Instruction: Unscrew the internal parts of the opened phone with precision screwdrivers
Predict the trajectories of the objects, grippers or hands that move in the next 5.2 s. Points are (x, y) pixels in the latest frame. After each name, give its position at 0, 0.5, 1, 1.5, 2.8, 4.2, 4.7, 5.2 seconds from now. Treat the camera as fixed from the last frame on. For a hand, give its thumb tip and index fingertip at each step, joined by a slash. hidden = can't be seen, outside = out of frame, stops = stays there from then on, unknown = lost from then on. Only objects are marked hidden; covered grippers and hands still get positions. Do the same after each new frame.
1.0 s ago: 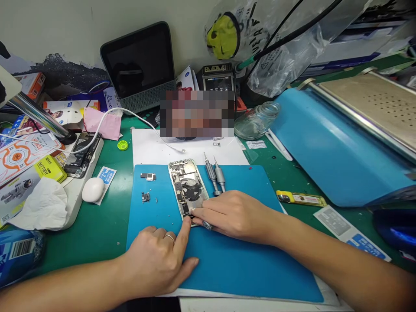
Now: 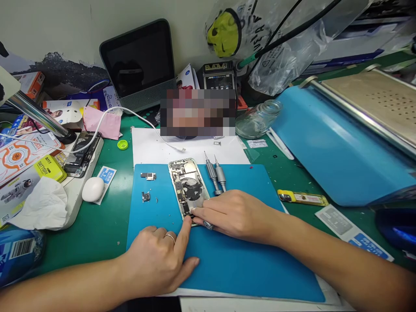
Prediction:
left hand: (197, 258)/(191, 218) (197, 259)/(190, 219) (196, 258)/(190, 219) (197, 258)/(191, 219) (198, 258)/(191, 218) (190, 254)/(186, 217) (188, 251)/(186, 217) (193, 257)/(187, 218)

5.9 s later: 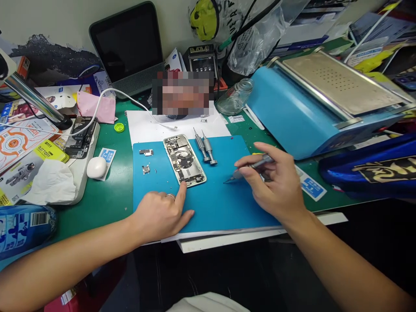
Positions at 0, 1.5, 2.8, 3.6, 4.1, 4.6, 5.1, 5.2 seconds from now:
gray precision screwdriver: (251, 167) (255, 155) (205, 141) stops
dark blue-gray precision screwdriver: (201, 145) (201, 145) (201, 145) (198, 152) (212, 159) (224, 236) (217, 207) (218, 208)
left hand: (191, 212)/(185, 183) (192, 216)/(193, 191) (193, 215)/(194, 191) (194, 226)/(208, 213) (198, 226)/(197, 212) (198, 223)/(197, 209) (197, 214)/(185, 216) (198, 215)/(186, 216)
right hand: (240, 169)/(250, 145) (236, 155)/(231, 151) (212, 169)/(207, 152) (205, 164)/(201, 165) (221, 164)/(219, 167) (255, 250)/(243, 248) (217, 213)/(229, 192) (217, 211)/(232, 190)

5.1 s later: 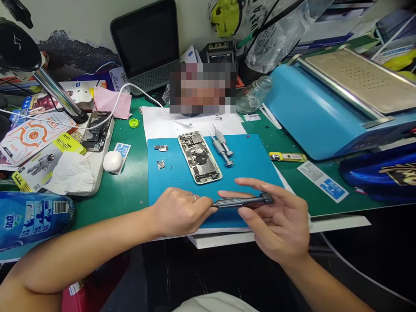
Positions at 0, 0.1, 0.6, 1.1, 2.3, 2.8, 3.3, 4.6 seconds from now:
dark blue-gray precision screwdriver: (238, 202) (238, 203) (228, 177) (225, 173) (251, 127) (249, 131) (246, 133) (240, 136)
left hand: (215, 208)/(201, 211) (217, 209)/(202, 211) (218, 216)/(194, 216) (213, 208)/(192, 213) (207, 169)/(202, 156) (201, 166)/(200, 161) (201, 167)/(202, 164) (204, 169)/(201, 169)
right hand: (237, 208)/(254, 185) (238, 206)/(258, 183) (224, 181)/(241, 168) (220, 177)/(236, 167) (239, 144)/(264, 110) (235, 145)/(262, 113) (232, 149)/(258, 115) (227, 152)/(251, 117)

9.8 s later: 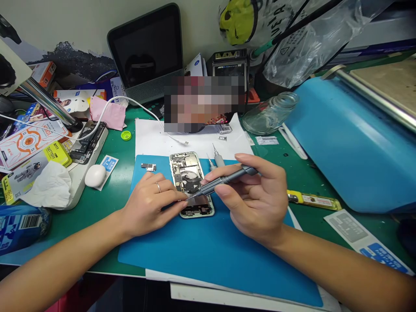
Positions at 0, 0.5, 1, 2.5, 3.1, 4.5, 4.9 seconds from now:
dark blue-gray precision screwdriver: (220, 182) (219, 182) (217, 190) (200, 206) stops
left hand: (187, 202)/(187, 200) (189, 204)/(186, 198) (185, 224)/(191, 219) (186, 225)/(186, 212) stops
right hand: (217, 186)/(236, 158) (217, 187)/(237, 159) (210, 196)/(230, 167) (206, 211)/(195, 200) (208, 212)/(195, 205) stops

